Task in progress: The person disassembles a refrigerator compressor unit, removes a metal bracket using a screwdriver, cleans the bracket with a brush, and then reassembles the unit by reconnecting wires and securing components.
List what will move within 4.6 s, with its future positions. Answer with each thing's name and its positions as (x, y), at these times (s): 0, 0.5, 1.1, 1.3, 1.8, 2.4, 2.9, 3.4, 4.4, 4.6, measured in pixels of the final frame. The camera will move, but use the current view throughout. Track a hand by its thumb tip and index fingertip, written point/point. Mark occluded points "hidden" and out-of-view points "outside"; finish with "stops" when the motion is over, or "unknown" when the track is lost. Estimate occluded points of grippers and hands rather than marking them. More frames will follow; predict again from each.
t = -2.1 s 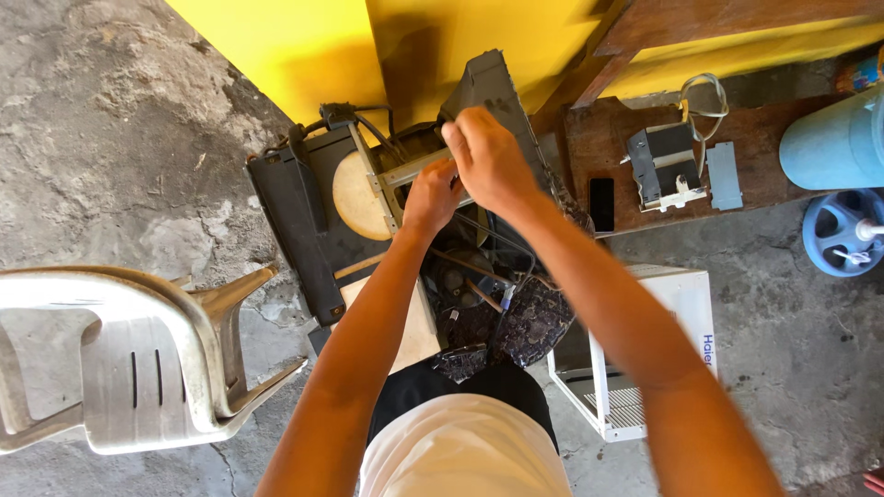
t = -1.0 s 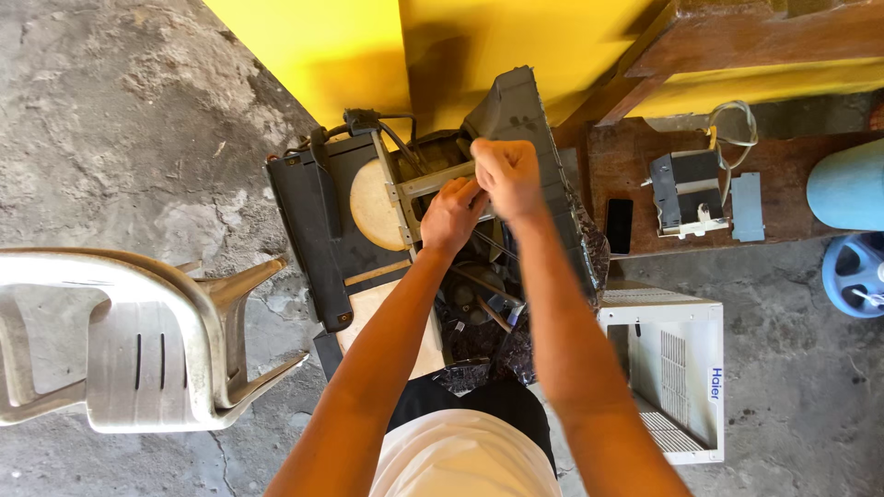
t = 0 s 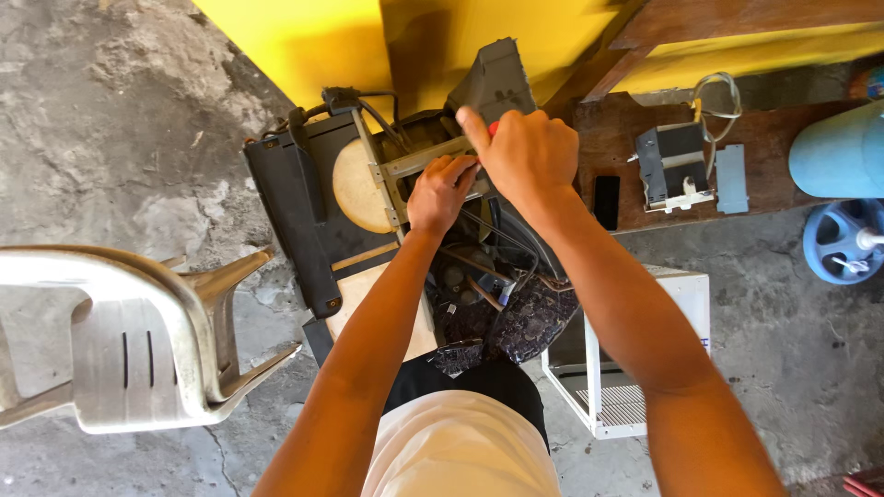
red-handled screwdriver: (493, 128) (483, 153) hidden hidden hidden hidden (489, 144) (484, 146) (476, 150) (484, 143)
left hand: (476, 170)/(473, 160) (474, 171)/(469, 156) (468, 170)/(457, 167) (472, 171)/(470, 154) (467, 171)/(464, 160) (473, 170)/(471, 153) (475, 172)/(473, 154) (474, 175)/(471, 157) (474, 177)/(467, 155) (476, 172)/(466, 149)
right hand: (467, 120)/(506, 163) (466, 166)/(489, 139) (445, 157)/(490, 131) (464, 129)/(494, 127) (455, 124)/(487, 122) (465, 134)/(487, 115) (477, 145)/(491, 128) (475, 149)/(509, 150) (477, 147)/(477, 126) (481, 146)/(482, 124)

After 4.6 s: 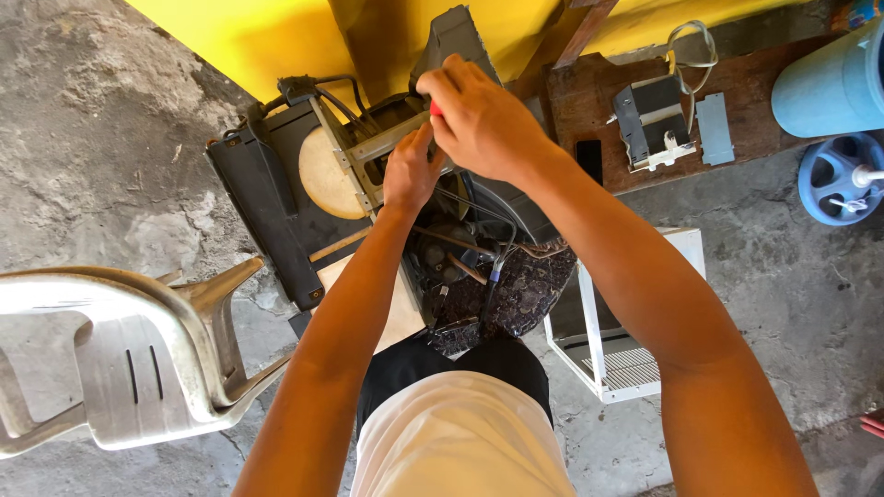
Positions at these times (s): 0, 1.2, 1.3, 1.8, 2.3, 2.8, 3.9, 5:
red-handled screwdriver: (435, 109) (471, 189) (472, 188) (470, 190) (467, 187) (465, 196) (462, 185) (554, 204)
left hand: (444, 147)/(431, 125) (363, 267)/(362, 284) (363, 270)/(362, 287) (366, 270)/(361, 289) (367, 270)/(363, 287) (366, 264)/(362, 282) (372, 169)/(321, 146) (363, 165)/(323, 151)
right hand: (434, 113)/(430, 89) (405, 195)/(391, 181) (406, 194)/(391, 180) (396, 206)/(389, 185) (390, 204)/(388, 188) (386, 208)/(386, 190) (383, 208)/(379, 180) (462, 179)/(498, 124)

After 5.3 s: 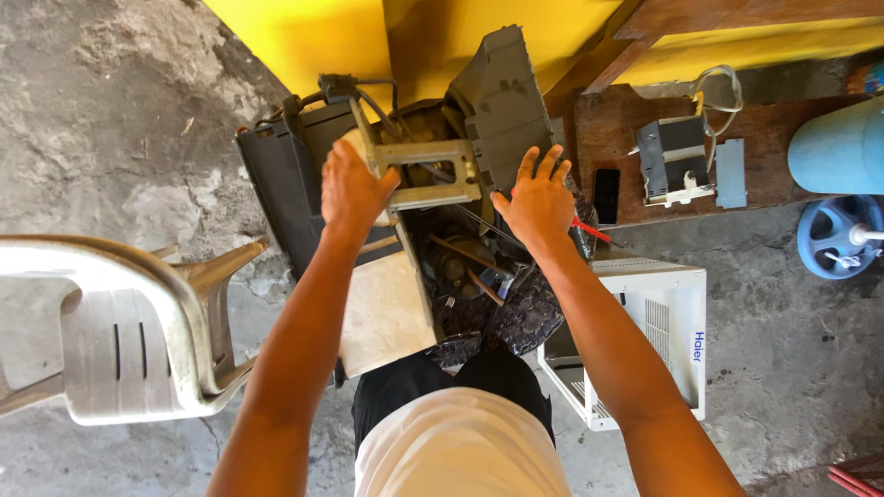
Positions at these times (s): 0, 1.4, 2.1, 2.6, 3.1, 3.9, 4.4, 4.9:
red-handled screwdriver: (584, 228) (462, 179) (472, 165) (473, 169) (469, 168) (469, 172) stops
gray metal bracket: (427, 174) (425, 159) (424, 153) stops
left hand: (394, 170)/(351, 152) (373, 155)/(368, 167) (380, 168)/(380, 162) (416, 142)/(422, 161) (408, 155)/(414, 160) (408, 149)/(411, 144) (418, 149)/(418, 156) (427, 153)/(426, 138)
right hand: (496, 193)/(538, 146) (439, 194)/(442, 171) (442, 182)/(437, 159) stops

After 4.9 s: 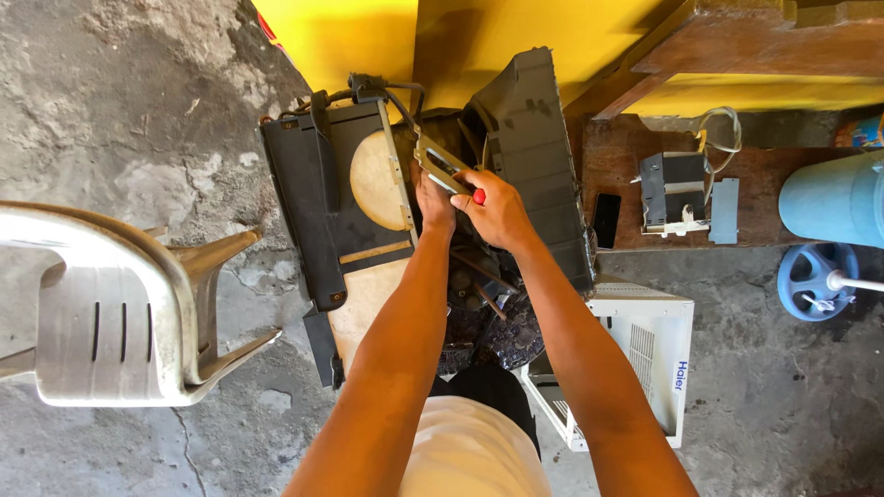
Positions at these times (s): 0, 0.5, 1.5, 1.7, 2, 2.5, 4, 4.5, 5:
red-handled screwdriver: (479, 197) (501, 205) (631, 386) (633, 425) (621, 433) hidden hidden hidden hidden
gray metal bracket: (443, 167) (462, 142) (591, 314) (595, 352) (579, 371) (480, 374) (230, 431) (154, 449) (146, 461)
black-handled brush with purple band: hidden hidden hidden hidden hidden (493, 321) outside outside outside
left hand: (440, 168)/(440, 153) (424, 161)/(431, 158) (513, 288)/(532, 302) (545, 299)/(562, 317) (545, 343)/(565, 367) (451, 347)/(472, 364) (119, 480)/(232, 427) outside/(158, 446) outside/(147, 458)
right hand: (455, 200)/(457, 176) (458, 158)/(461, 145) (644, 338)/(607, 317) (652, 380)/(614, 355) (622, 397)/(586, 370) (509, 328)/(517, 337) outside outside outside

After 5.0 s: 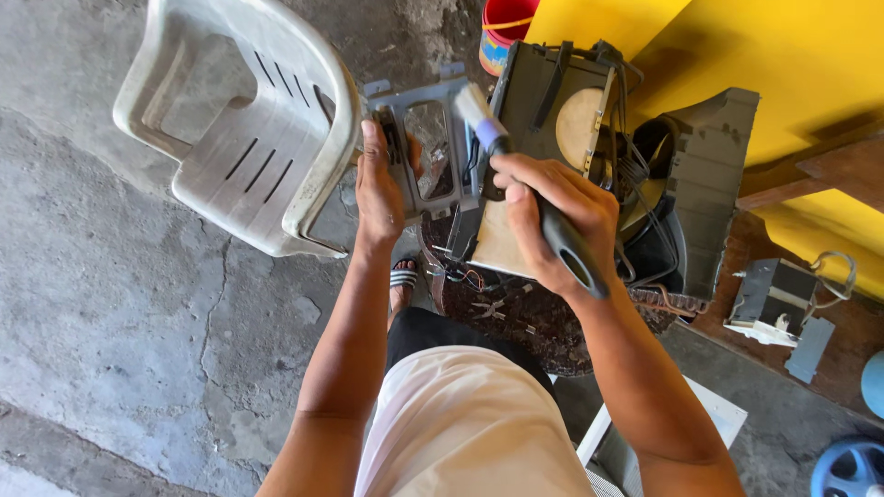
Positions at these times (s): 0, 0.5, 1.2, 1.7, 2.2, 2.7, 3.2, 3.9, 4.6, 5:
gray metal bracket: (423, 149) (437, 148) (454, 149) (435, 150) (442, 163) (463, 162) (464, 165) (482, 161) (467, 178) (461, 163)
black-handled brush with purple band: (529, 193) (529, 242) (532, 209) (503, 255) (507, 270) (520, 268) (550, 224) (539, 210) (582, 203) (530, 254)
left hand: (361, 128)/(409, 155) (375, 131)/(419, 137) (400, 136)/(446, 147) (385, 138)/(429, 148) (403, 148)/(447, 165) (406, 138)/(457, 162) (409, 143)/(457, 166) (429, 138)/(476, 165) (460, 135)/(479, 149) (463, 134)/(478, 147)
right hand: (518, 195)/(504, 178) (518, 236)/(503, 220) (521, 210)/(502, 192) (482, 249)/(469, 240) (493, 262)/(478, 256) (504, 258)/(487, 254) (525, 204)/(502, 208) (534, 214)/(518, 195) (571, 193)/(553, 180) (505, 244)/(504, 250)

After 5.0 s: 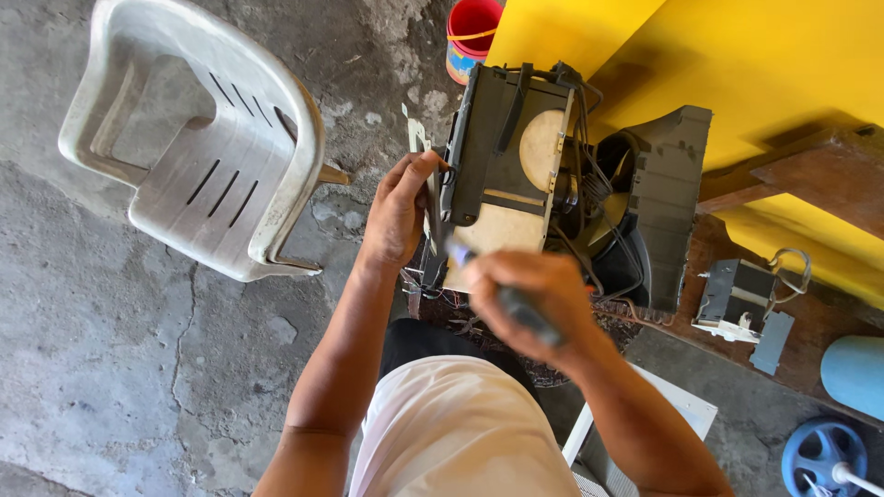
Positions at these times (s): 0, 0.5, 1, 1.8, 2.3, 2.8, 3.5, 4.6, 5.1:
gray metal bracket: (427, 186) (424, 176) (410, 196) (354, 175) (348, 173) (351, 178) (380, 187) (417, 189) (408, 165)
black-handled brush with purple band: (497, 287) (478, 217) (464, 207) (451, 174) (428, 189) (423, 180) (477, 180) (453, 220) (439, 254)
left hand: (427, 158)/(443, 169) (418, 170)/(413, 153) (348, 176)/(396, 193) (295, 173)/(346, 183) (288, 175)/(338, 180) (291, 178)/(337, 179) (327, 189)/(377, 202) (361, 181)/(412, 201) (350, 161)/(407, 165)
right hand: (473, 276)/(472, 280) (444, 215)/(450, 222) (441, 210)/(457, 227) (440, 172)/(441, 166) (419, 193)/(426, 186) (410, 184)/(416, 177) (464, 152)/(463, 166) (433, 209)/(442, 215) (416, 245)/(421, 241)

